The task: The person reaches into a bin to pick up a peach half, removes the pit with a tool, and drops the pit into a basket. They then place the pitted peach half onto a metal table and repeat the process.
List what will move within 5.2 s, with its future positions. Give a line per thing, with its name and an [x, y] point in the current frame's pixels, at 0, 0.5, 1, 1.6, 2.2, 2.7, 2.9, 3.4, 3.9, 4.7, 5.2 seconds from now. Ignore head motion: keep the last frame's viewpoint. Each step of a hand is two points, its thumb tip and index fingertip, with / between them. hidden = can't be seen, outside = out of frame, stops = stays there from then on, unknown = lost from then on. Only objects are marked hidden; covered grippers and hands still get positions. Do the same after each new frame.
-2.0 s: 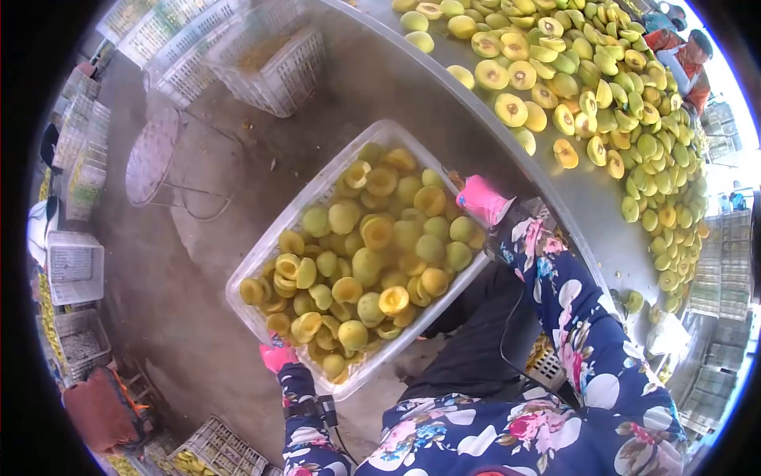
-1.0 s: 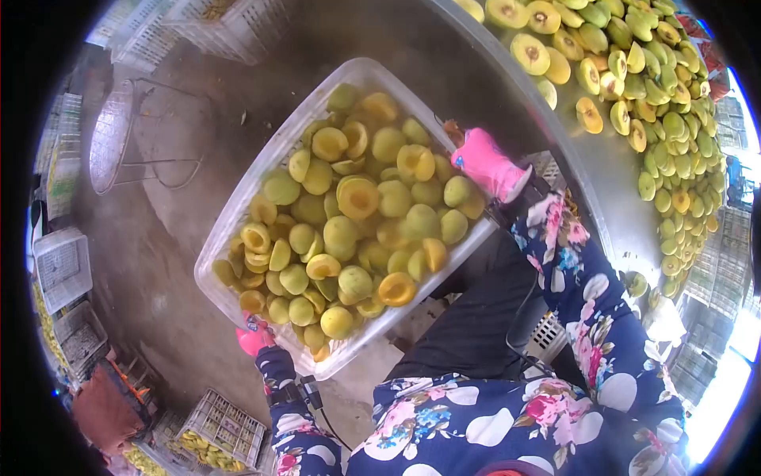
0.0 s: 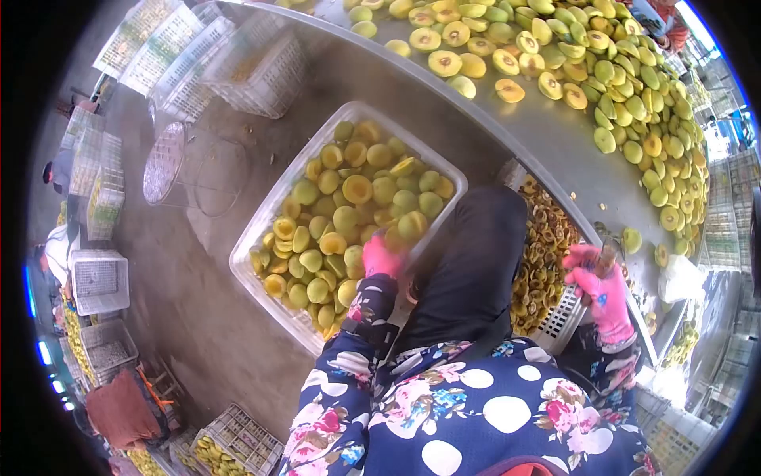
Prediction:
white plastic tub of peach halves: [347, 224] [347, 224] [347, 224] [347, 224] [347, 224] [347, 224] [347, 224] [366, 209] [361, 222] stops
pitting tool with wooden handle: [605, 262] [584, 326] [583, 328] [590, 343] [587, 335] [587, 329] [591, 330] [594, 331] [589, 334] [618, 302] [619, 316]
yellow peach half: [509, 90] [509, 90] [509, 90] [509, 90] [509, 90] [509, 90] [509, 90] [509, 90] [533, 110] [619, 278] [615, 293]
left hand: [403, 246]/[387, 233] [316, 308]/[311, 290] [330, 311]/[325, 303] [434, 199]/[419, 173] [364, 155]/[349, 141] [395, 140]/[374, 126] [412, 144]/[391, 130] [398, 97]/[394, 87] [540, 113]/[525, 101] [627, 249]/[631, 259] [626, 267]/[626, 273]
right hand: [579, 272]/[576, 250] [568, 331]/[566, 315] [566, 334]/[565, 318] [575, 347]/[572, 335] [572, 338]/[571, 330] [573, 334]/[571, 327] [574, 332]/[572, 327] [585, 333]/[580, 329] [588, 336]/[582, 337] [612, 317]/[610, 310] [616, 331]/[609, 313]

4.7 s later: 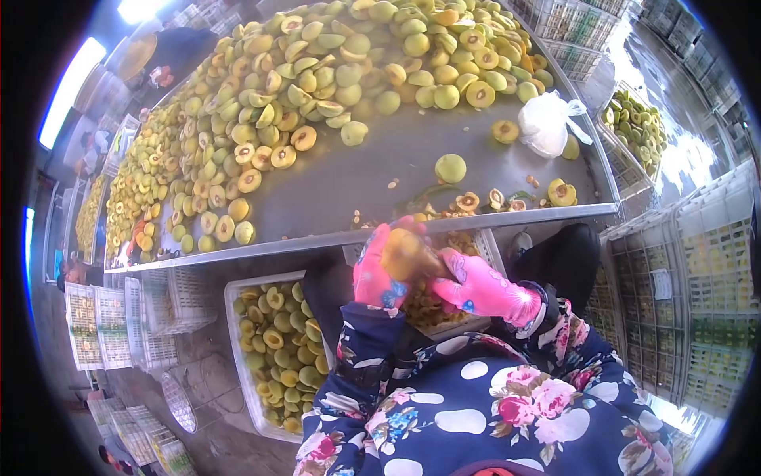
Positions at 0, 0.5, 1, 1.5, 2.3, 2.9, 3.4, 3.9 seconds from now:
pitting tool with wooden handle: [435, 263] [445, 274] [443, 287] [434, 296] [437, 293] [432, 292] [464, 313] [475, 299]
yellow peach half: [402, 253] [420, 262] [430, 266] [421, 279] [425, 277] [430, 268] [261, 349] hidden
left hand: [380, 227]/[409, 218] [400, 238]/[424, 229] [419, 245]/[433, 244] [409, 258]/[427, 257] [411, 255]/[422, 250] [398, 246]/[420, 238] [241, 345]/[247, 331] [296, 343]/[281, 336]
right hand: [435, 285]/[440, 274] [444, 296]/[440, 278] [439, 301]/[440, 297] [433, 315]/[432, 314] [434, 308]/[434, 291] [447, 306]/[447, 331] [465, 311]/[469, 322] [467, 309]/[478, 321]

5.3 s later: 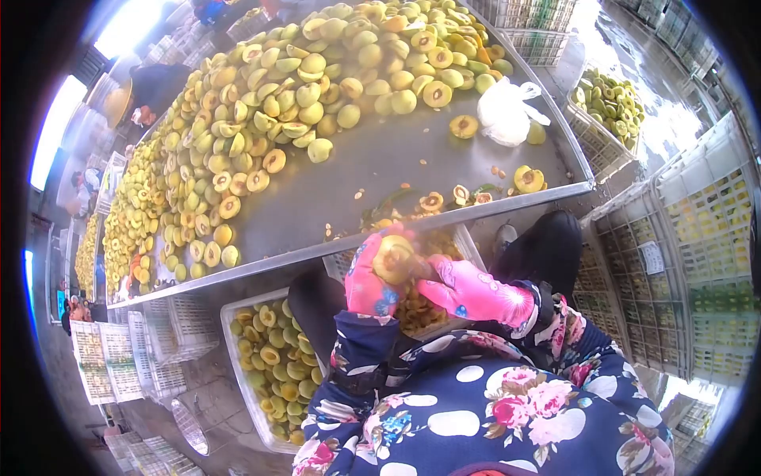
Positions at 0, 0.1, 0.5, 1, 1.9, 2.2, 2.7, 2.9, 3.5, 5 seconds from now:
pitting tool with wooden handle: [420, 268] [422, 268] [425, 274] [419, 282] [401, 294] [431, 303] [435, 304] [434, 301] [450, 288] [410, 281]
yellow peach half: [394, 258] [396, 258] [408, 260] [405, 265] [399, 271] [291, 311] hidden hidden hidden hidden
yellow peach half: [258, 181] [258, 181] [258, 181] [258, 181] [258, 181] [258, 181] [258, 181] [258, 181] [264, 176] [394, 270]
left hand: [370, 237]/[395, 226] [371, 237]/[396, 225] [396, 242]/[401, 234] [395, 249]/[399, 243] [384, 253]/[397, 245] [277, 298]/[282, 293] [291, 315]/[269, 304] [273, 312]/[262, 307] [273, 168]/[264, 174] [377, 251]/[397, 247]
right hand: [424, 291]/[430, 279] [427, 291]/[434, 281] [427, 297]/[437, 286] [420, 304]/[418, 304] [413, 313]/[419, 324] [428, 315]/[440, 315] [429, 318]/[440, 318] [433, 312]/[442, 314] [446, 301]/[454, 304] [419, 301]/[418, 284]

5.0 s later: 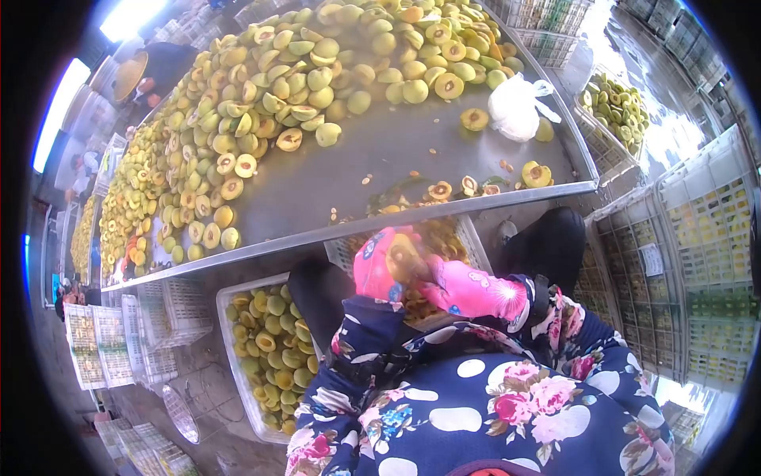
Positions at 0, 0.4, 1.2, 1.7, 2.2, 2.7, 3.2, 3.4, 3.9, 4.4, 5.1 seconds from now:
pitting tool with wooden handle: [419, 267] [420, 275] [420, 281] [411, 282] [433, 295] [437, 303] [449, 294] [444, 293] [460, 277] [437, 198] [434, 232]
yellow peach half: [403, 255] [408, 255] [410, 269] [397, 252] [262, 398] hidden hidden hidden hidden hidden hidden
orange-yellow peach half: [289, 139] [289, 139] [289, 139] [289, 139] [289, 139] [289, 139] [289, 139] [289, 139] [290, 139] [344, 180] [408, 248]
left hand: [388, 235]/[407, 232] [394, 239]/[404, 237] [404, 253]/[408, 252] [383, 236]/[396, 229] [255, 395]/[253, 388] [315, 426]/[303, 425] [327, 428]/[325, 423] [274, 393]/[275, 392] [284, 135]/[277, 139] [341, 178]/[342, 171] [406, 236]/[414, 227]
right hand: [427, 287]/[426, 271] [426, 293]/[432, 280] [425, 303]/[433, 303] [420, 304]/[427, 313] [437, 308]/[442, 305] [441, 316]/[438, 309] [445, 305]/[452, 306] [444, 306]/[451, 305] [458, 294]/[464, 295] [424, 222]/[423, 221] [421, 250]/[413, 233]

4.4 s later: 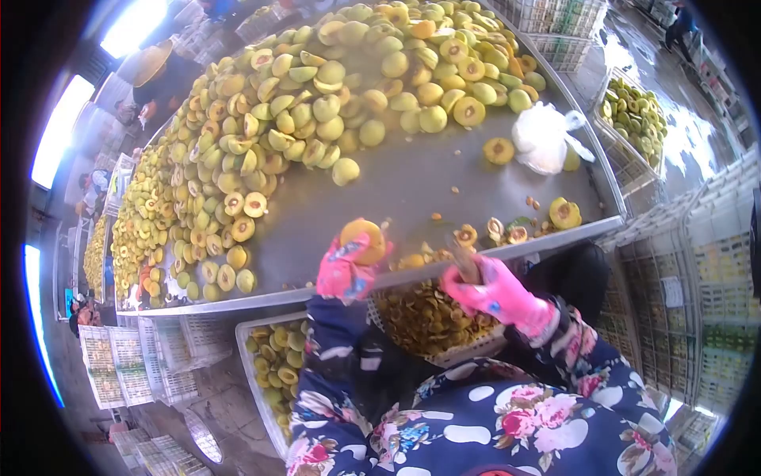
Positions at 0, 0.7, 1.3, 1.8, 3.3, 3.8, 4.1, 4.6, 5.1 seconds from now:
pitting tool with wooden handle: [465, 262] [461, 296] [473, 326] [454, 327] [433, 324] [425, 322] [421, 321] stops
orange-yellow peach half: [363, 240] [436, 322] [410, 319] [429, 320] [424, 314] [421, 313] [416, 313] stops
left hand: [360, 236]/[359, 223] [433, 307]/[440, 292] [376, 298]/[403, 282] [397, 301]/[420, 284] [406, 296]/[410, 287] [411, 292]/[401, 286] [406, 293]/[400, 289] [405, 298]/[403, 291] [408, 292]/[404, 288]
right hand: [451, 290]/[449, 285] [448, 316]/[440, 297] [464, 354]/[464, 332] [455, 347]/[462, 330] [435, 339]/[437, 326] [432, 340]/[430, 339] [424, 342]/[422, 335] [428, 345]/[428, 351] [425, 337]/[426, 341]

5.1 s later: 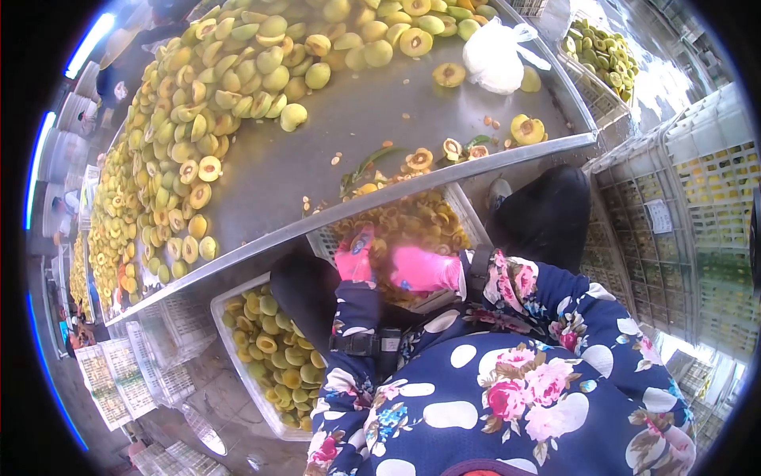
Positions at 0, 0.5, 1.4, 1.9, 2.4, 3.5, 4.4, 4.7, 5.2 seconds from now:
pitting tool with wooden handle: [384, 263] [378, 265] [395, 244] [438, 253] [448, 253] [446, 254] [398, 247] [405, 253] [408, 263]
orange-yellow peach half: [377, 250] [372, 251] [352, 253] [258, 404] [310, 422] hidden hidden hidden hidden
green peach half: [293, 117] [293, 117] [293, 117] [293, 117] [293, 117] [308, 115] [370, 237] [383, 238] [395, 243]
left hand: [368, 231]/[365, 228] [362, 234]/[358, 230] [337, 241]/[346, 234] [255, 403]/[244, 397] [325, 414]/[312, 423] [301, 106]/[306, 104] [337, 215]/[363, 197] [368, 221]/[376, 209] [373, 220]/[382, 217]
right hand: [392, 277]/[394, 281] [379, 282]/[386, 288] [398, 252]/[389, 244] [441, 266]/[443, 263] [450, 265]/[451, 263] [445, 269]/[453, 270] [404, 271]/[406, 252] [412, 278]/[414, 259] [416, 288]/[422, 286]

